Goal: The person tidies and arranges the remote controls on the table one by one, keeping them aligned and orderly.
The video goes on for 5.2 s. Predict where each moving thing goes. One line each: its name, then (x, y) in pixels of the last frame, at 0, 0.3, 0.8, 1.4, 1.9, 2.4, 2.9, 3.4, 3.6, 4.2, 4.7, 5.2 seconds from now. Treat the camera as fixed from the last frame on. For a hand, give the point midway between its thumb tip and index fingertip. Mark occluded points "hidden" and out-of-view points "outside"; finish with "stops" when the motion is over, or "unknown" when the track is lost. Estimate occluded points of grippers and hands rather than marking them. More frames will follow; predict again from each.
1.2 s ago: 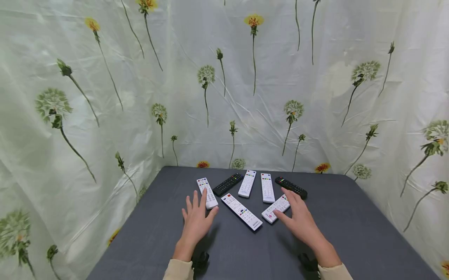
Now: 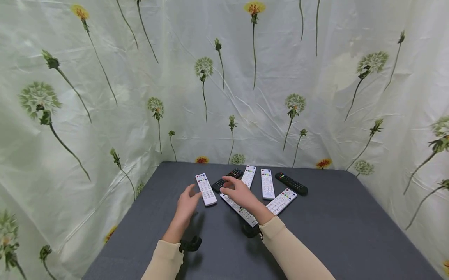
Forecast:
white remote control: (206, 190) (206, 190) (205, 189) (205, 192) (197, 192) (191, 194) (183, 197) (182, 199) (181, 199) (181, 200) (181, 200) (180, 195)
left hand: (195, 189) (196, 191) (199, 195) (199, 201) (189, 203) (181, 205) (171, 208) (170, 208) (170, 208) (168, 208) (169, 208) (169, 201)
right hand: (219, 184) (212, 188) (210, 194) (208, 199) (198, 201) (191, 204) (183, 207) (182, 209) (181, 210) (181, 209) (181, 209) (189, 198)

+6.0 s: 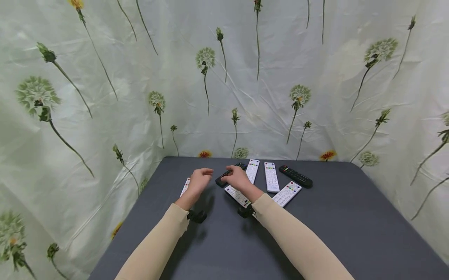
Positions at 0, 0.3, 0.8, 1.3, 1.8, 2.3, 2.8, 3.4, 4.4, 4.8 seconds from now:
black remote control: (229, 173) (230, 174) (231, 174) (228, 174) (229, 172) (226, 169) (222, 170) (216, 175) (204, 194) (203, 196)
left hand: (210, 174) (212, 171) (215, 174) (219, 178) (220, 177) (218, 176) (213, 178) (206, 186) (194, 206) (191, 210)
right hand: (221, 174) (223, 177) (227, 175) (229, 176) (229, 175) (227, 174) (223, 176) (216, 182) (206, 202) (203, 205)

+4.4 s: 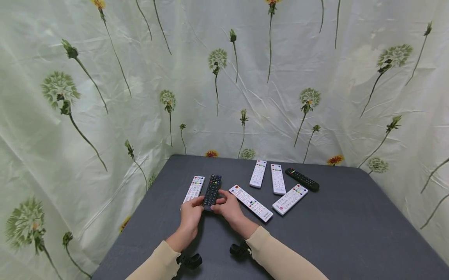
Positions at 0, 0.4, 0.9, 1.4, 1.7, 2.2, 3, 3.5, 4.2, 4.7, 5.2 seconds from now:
left hand: (201, 204) (199, 207) (198, 207) (197, 205) (196, 204) (196, 203) (199, 196) (222, 196) (242, 203) (245, 208) (245, 211)
right hand: (213, 201) (210, 203) (210, 205) (209, 205) (209, 205) (209, 205) (217, 191) (236, 187) (257, 195) (259, 205) (258, 214)

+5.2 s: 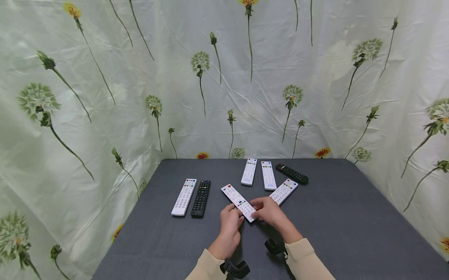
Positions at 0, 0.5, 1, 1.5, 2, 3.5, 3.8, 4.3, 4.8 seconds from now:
long white remote control with red button: (239, 203) (240, 201) (240, 198) (238, 196) (233, 194) (217, 197) stops
left hand: (237, 210) (239, 211) (238, 210) (234, 208) (227, 206) (211, 208) (210, 206) stops
right hand: (250, 212) (247, 213) (247, 209) (244, 206) (237, 204) (219, 208) stops

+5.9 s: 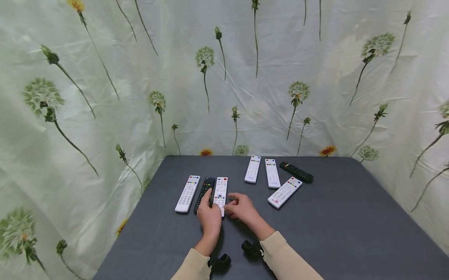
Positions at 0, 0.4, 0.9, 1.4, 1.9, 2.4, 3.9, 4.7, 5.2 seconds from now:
white remote control with blue logo: (253, 170) (253, 170) (253, 170) (253, 169) (252, 170) (249, 170) (238, 188) (240, 194) (238, 195)
left hand: (210, 197) (220, 187) (237, 174) (241, 174) (241, 179) (241, 172) (231, 170) (232, 176) (229, 177)
right hand: (224, 202) (235, 185) (249, 173) (254, 174) (253, 178) (252, 179) (240, 202) (242, 209) (241, 210)

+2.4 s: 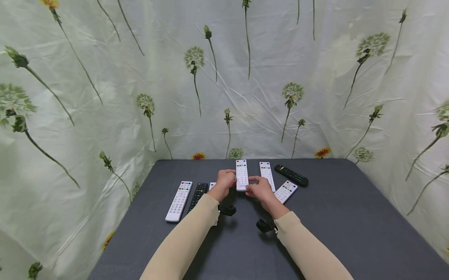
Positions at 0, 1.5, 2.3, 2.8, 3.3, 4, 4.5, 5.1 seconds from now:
white remote control with blue logo: (242, 175) (230, 196) (231, 203) stops
left hand: (234, 176) (224, 175) (225, 180) (222, 182) (220, 182) (224, 178) (244, 182) (265, 202)
right hand: (245, 184) (234, 209) (236, 217) (235, 217) (233, 218) (236, 214) (256, 207) (275, 209)

